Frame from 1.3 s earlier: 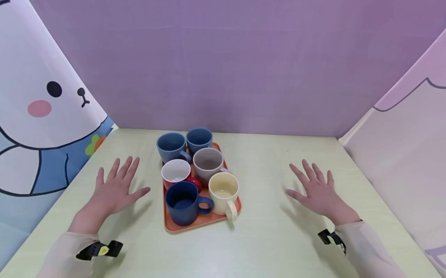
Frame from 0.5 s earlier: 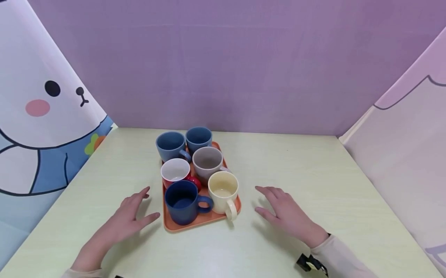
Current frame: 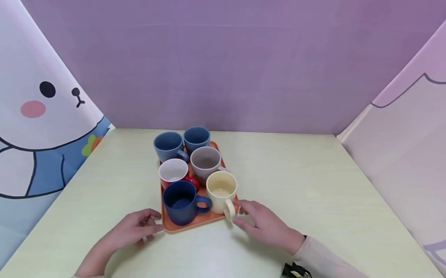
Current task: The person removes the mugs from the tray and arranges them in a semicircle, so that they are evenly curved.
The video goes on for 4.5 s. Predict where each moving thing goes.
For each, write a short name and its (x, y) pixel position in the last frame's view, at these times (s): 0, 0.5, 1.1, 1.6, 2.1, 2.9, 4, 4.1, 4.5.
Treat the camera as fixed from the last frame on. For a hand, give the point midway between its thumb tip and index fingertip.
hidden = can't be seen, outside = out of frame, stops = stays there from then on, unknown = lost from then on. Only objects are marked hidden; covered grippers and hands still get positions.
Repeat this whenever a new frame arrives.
cream mug: (222, 192) (222, 192) (222, 192) (224, 193) (231, 190) (254, 187) (259, 166) (259, 164) (255, 159)
right hand: (232, 213) (227, 217) (226, 216) (234, 215) (246, 212) (269, 208) (269, 184) (268, 182) (262, 175)

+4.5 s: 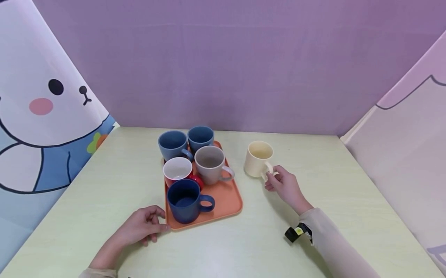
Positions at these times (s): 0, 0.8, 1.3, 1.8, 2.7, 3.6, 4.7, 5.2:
right hand: (266, 175) (254, 173) (255, 176) (255, 177) (254, 172) (226, 174) stops

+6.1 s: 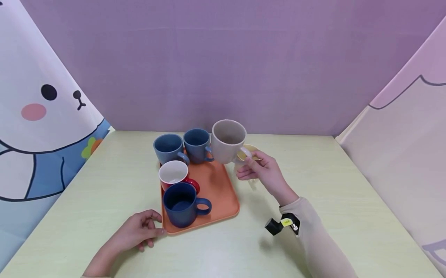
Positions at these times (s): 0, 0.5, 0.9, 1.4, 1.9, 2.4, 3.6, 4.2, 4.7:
gray mug: (228, 141) (246, 127) (261, 120) (270, 122) (271, 131) (266, 140) (262, 144) stops
right hand: (242, 160) (259, 147) (271, 142) (276, 140) (275, 147) (270, 154) (263, 161) (263, 161) (270, 156)

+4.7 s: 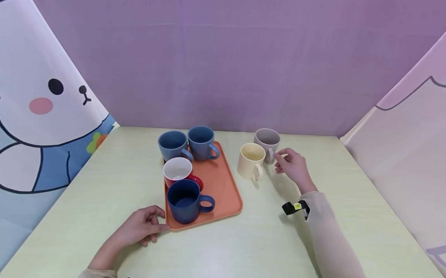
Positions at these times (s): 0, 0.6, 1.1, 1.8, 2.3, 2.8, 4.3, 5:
steel-blue mug: (201, 143) (201, 143) (201, 143) (201, 143) (201, 143) (201, 143) (210, 132) (228, 115)
right hand: (274, 156) (258, 147) (231, 145) (216, 150) (213, 155) (211, 158) (216, 149) (234, 135)

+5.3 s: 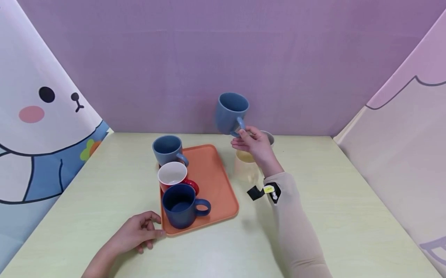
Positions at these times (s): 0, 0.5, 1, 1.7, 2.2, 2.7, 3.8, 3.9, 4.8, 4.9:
steel-blue mug: (231, 113) (254, 106) (275, 106) (288, 117) (289, 130) (283, 138) stops
right hand: (238, 132) (256, 125) (274, 124) (285, 133) (286, 144) (282, 151) (278, 155) (278, 155) (280, 158) (278, 160)

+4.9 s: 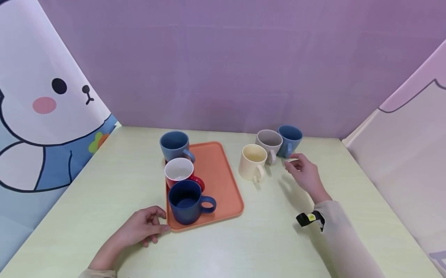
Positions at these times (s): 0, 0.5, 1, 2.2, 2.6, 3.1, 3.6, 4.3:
navy mug: (185, 202) (185, 202) (185, 202) (185, 202) (186, 202) (186, 203) (195, 195) (221, 178)
right hand: (286, 160) (270, 169) (245, 190) (207, 208) (208, 209) (210, 208) (219, 204) (242, 193)

